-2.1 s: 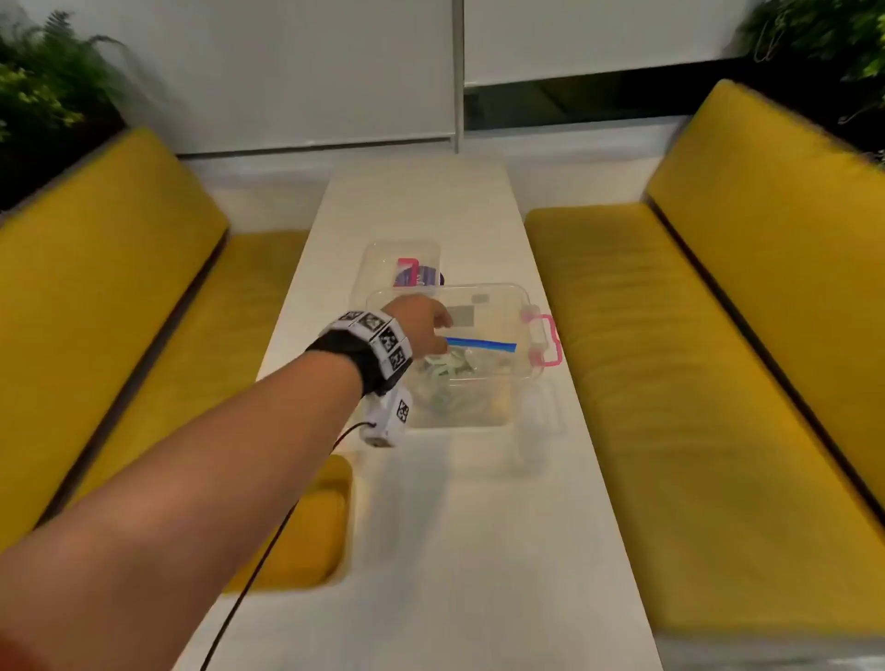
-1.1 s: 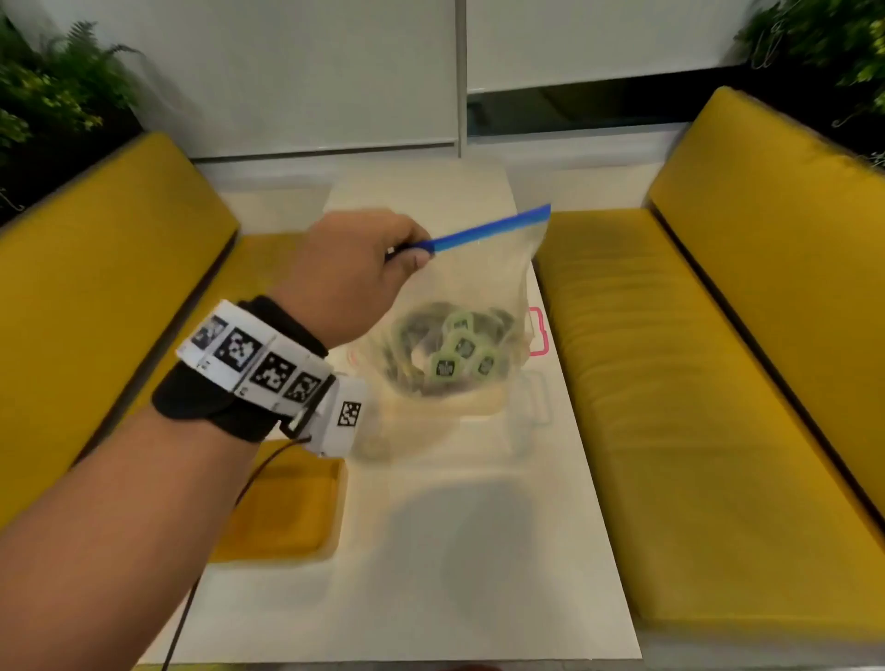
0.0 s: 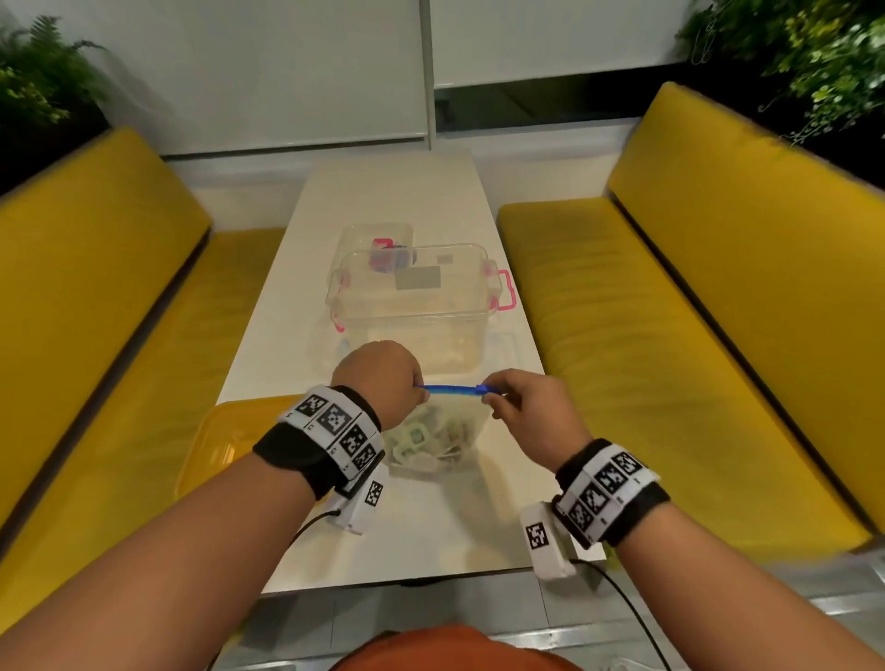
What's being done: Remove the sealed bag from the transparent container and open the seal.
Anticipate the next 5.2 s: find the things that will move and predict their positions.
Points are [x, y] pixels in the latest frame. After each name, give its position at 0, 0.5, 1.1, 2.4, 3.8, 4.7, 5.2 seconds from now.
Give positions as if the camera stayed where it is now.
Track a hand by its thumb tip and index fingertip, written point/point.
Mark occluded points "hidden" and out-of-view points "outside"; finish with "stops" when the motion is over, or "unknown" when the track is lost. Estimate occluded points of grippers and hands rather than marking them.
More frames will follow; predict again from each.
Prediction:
clear zip bag with blue seal: [436, 432] [461, 431] [443, 424] [434, 448] [438, 438] [444, 441] [436, 448]
left hand: [431, 387]/[417, 392] [488, 375]/[492, 374] [369, 365]/[366, 352] [394, 415]/[421, 386] [410, 422]/[404, 380] [420, 460]/[422, 393] [417, 398]/[413, 417]
right hand: [486, 397]/[481, 390] [488, 387]/[492, 392] [506, 413]/[517, 410] [452, 423]/[427, 401] [459, 415]/[457, 382] [456, 455]/[458, 402] [452, 455]/[440, 396]

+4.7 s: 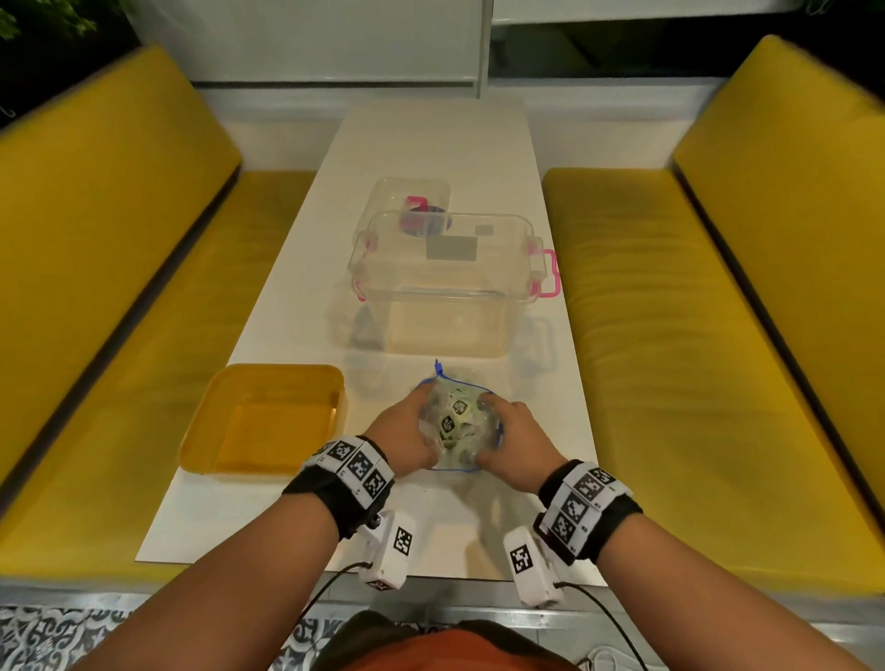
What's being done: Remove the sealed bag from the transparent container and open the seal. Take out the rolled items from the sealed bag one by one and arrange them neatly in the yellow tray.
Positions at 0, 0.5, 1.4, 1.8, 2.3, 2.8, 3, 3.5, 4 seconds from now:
clear zip bag with blue seal: [459, 422] [450, 425] [447, 428] [449, 402] [461, 425] [465, 427] [446, 421] stops
pale green rolled item with tag: hidden hidden hidden hidden hidden hidden hidden [415, 365] [314, 334]
pale green rolled item with tag: hidden hidden hidden hidden hidden hidden hidden [457, 357] [355, 331]
left hand: [433, 455]/[443, 381] [438, 386]/[431, 404] [414, 411]/[420, 399] [427, 422]/[429, 408] [452, 446]/[411, 431] [463, 431]/[465, 415] [462, 434]/[460, 425] [411, 356]/[410, 353] [317, 325]/[318, 322]
right hand: [473, 454]/[481, 395] [469, 454]/[463, 386] [478, 425]/[468, 389] [470, 420]/[459, 367] [511, 432]/[480, 401] [484, 431]/[468, 407] [479, 427]/[477, 420] [462, 356]/[467, 352] [325, 343]/[331, 332]

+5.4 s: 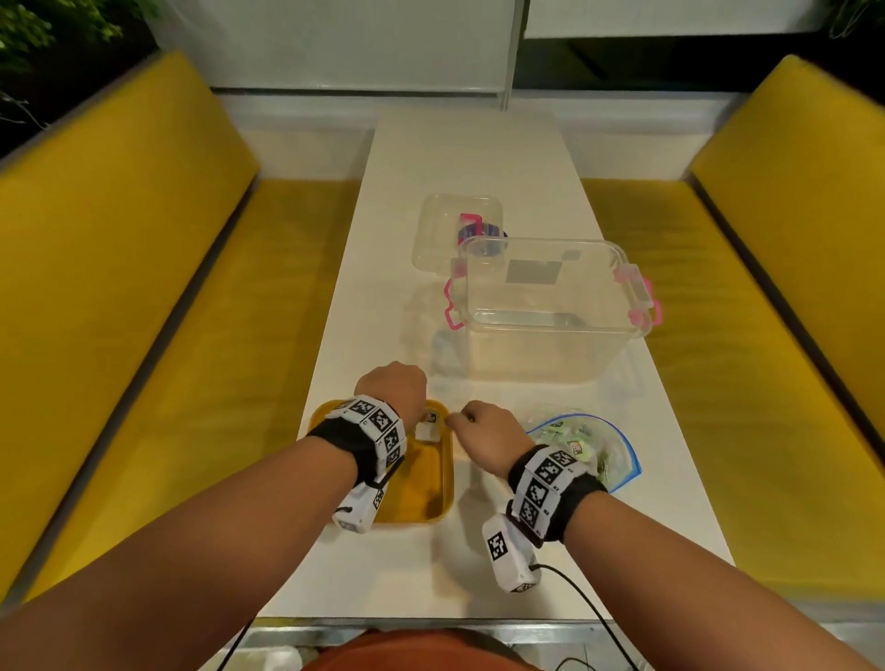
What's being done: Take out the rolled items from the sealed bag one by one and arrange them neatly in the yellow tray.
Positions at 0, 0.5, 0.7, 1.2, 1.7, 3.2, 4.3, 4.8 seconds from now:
pale green rolled item with tag: hidden [460, 394] [457, 393] [424, 401] [430, 427] hidden hidden hidden
left hand: [425, 407]/[412, 402] [458, 387]/[453, 385] [454, 381]/[450, 378] [415, 383]/[419, 386] [423, 406]/[426, 412] [577, 450]/[573, 446] [552, 368]/[553, 365] [559, 368]/[553, 363]
right hand: [451, 415]/[461, 431] [449, 411]/[454, 406] [444, 409]/[450, 410] [437, 411]/[447, 385] [454, 438]/[446, 418] [595, 463]/[594, 468] [595, 378]/[607, 392] [531, 394]/[538, 393]

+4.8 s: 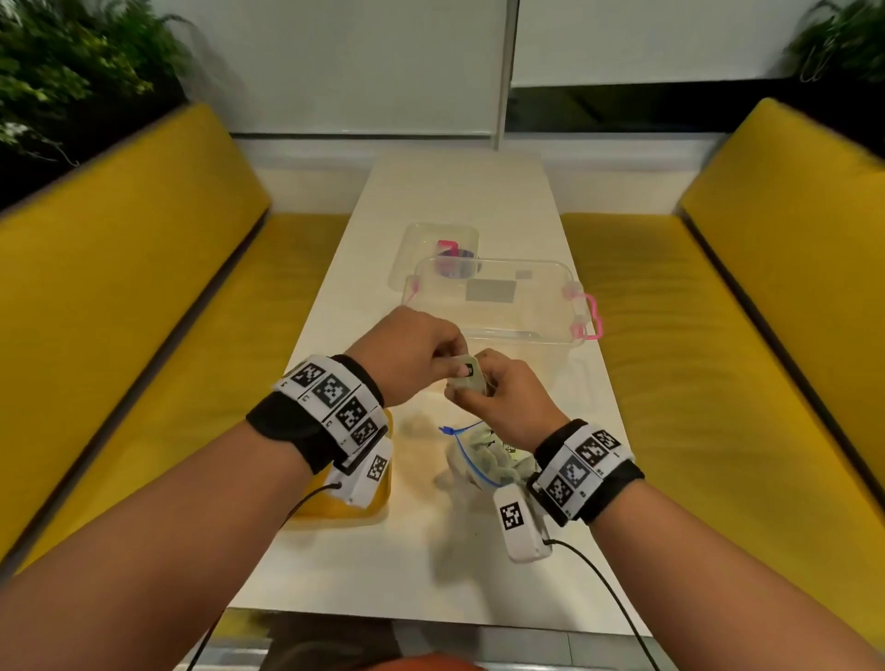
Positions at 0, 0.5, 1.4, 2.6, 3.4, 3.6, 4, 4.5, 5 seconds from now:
clear zip bag with blue seal: [483, 457] [483, 457] [483, 457] [483, 457] [483, 457] [483, 457] [483, 457] [483, 457] [510, 470]
pale green rolled item with tag: [469, 374] [416, 384] [375, 438] [380, 437] [380, 437] hidden hidden hidden hidden
pale green rolled item with tag: hidden hidden hidden [405, 401] [365, 470] [386, 452] [390, 451] hidden hidden
left hand: [466, 364]/[463, 360] [423, 364]/[425, 365] [367, 420]/[368, 423] [380, 392]/[408, 388] [356, 445]/[364, 446] [379, 428]/[383, 432] [386, 424]/[390, 423] [496, 416]/[499, 419] [490, 473]/[503, 434]
right hand: [447, 390]/[457, 391] [414, 379]/[416, 382] [389, 443]/[395, 423] [420, 405]/[410, 420] [397, 433]/[401, 420] [401, 437]/[404, 419] [410, 430]/[408, 407] [527, 424]/[521, 419] [529, 494]/[538, 441]

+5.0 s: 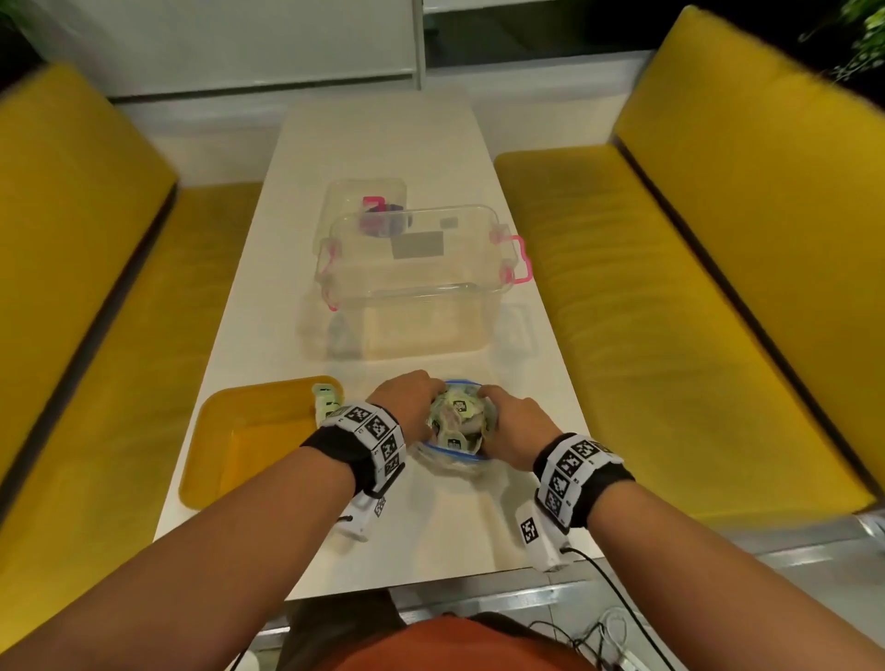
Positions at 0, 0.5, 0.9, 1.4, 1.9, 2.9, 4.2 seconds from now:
pale green rolled item with tag: hidden hidden [448, 393] [462, 372] [447, 372] [319, 365] [308, 433]
pale green rolled item with tag: hidden hidden [476, 393] [480, 377] [486, 359] [371, 357] [343, 370]
left hand: [432, 434]/[443, 393] [454, 412]/[457, 408] [452, 402]/[462, 388] [472, 368]/[466, 367] [453, 381]/[450, 370] [309, 355]/[311, 352] [336, 383]/[334, 357]
right hand: [473, 448]/[479, 394] [470, 455]/[470, 383] [464, 421]/[462, 375] [455, 372]/[456, 392] [460, 367]/[470, 373] [342, 362]/[342, 371] [346, 372]/[350, 376]

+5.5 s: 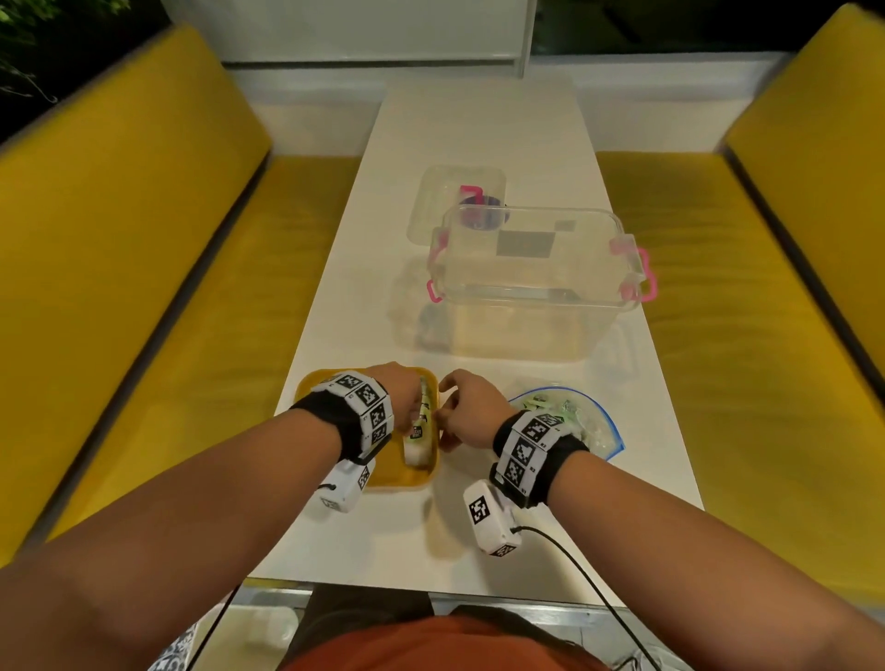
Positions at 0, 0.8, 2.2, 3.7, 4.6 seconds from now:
clear zip bag with blue seal: [574, 419] [574, 419] [577, 452] stops
left hand: [406, 427]/[405, 423] [540, 403]/[544, 397] [526, 443]/[530, 401] [578, 400]/[583, 397] [589, 367]/[600, 365]
right hand: [436, 416]/[438, 394] [574, 394]/[567, 400] [592, 469]/[582, 419] [632, 399]/[617, 402] [596, 393]/[601, 381]

